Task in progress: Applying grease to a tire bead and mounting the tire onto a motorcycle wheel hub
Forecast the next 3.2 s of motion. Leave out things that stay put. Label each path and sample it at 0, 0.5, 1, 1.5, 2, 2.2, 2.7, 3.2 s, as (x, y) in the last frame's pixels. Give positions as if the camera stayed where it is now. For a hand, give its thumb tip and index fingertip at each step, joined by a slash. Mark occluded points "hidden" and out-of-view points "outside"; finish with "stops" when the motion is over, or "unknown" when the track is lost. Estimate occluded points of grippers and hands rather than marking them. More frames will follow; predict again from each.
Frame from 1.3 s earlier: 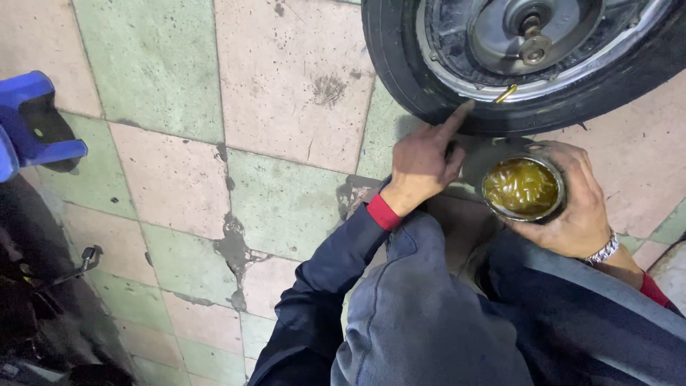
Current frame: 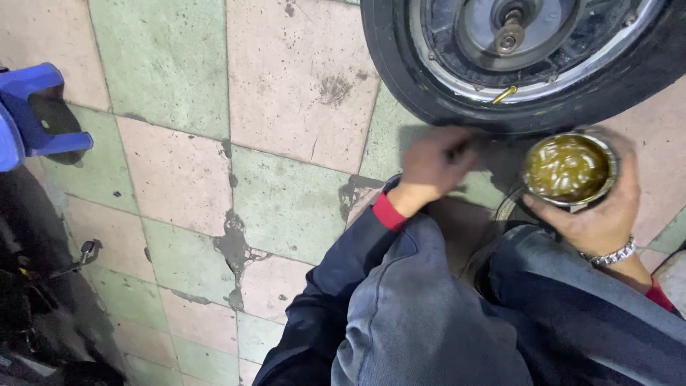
open jar of yellow grease: (569, 172) (662, 133) (545, 197) (525, 164) (518, 165) (524, 167) stops
left hand: (464, 150)/(471, 120) (352, 11)/outside outside (486, 209)/(496, 160) (483, 203)/(502, 163) (396, 140)/(405, 100) (394, 103)/(407, 67) (421, 136)/(437, 98)
right hand: (527, 199)/(595, 131) (625, 180)/(646, 118) (524, 233)/(558, 161) (494, 193)/(544, 126) (494, 205)/(540, 128) (496, 193)/(545, 128) stops

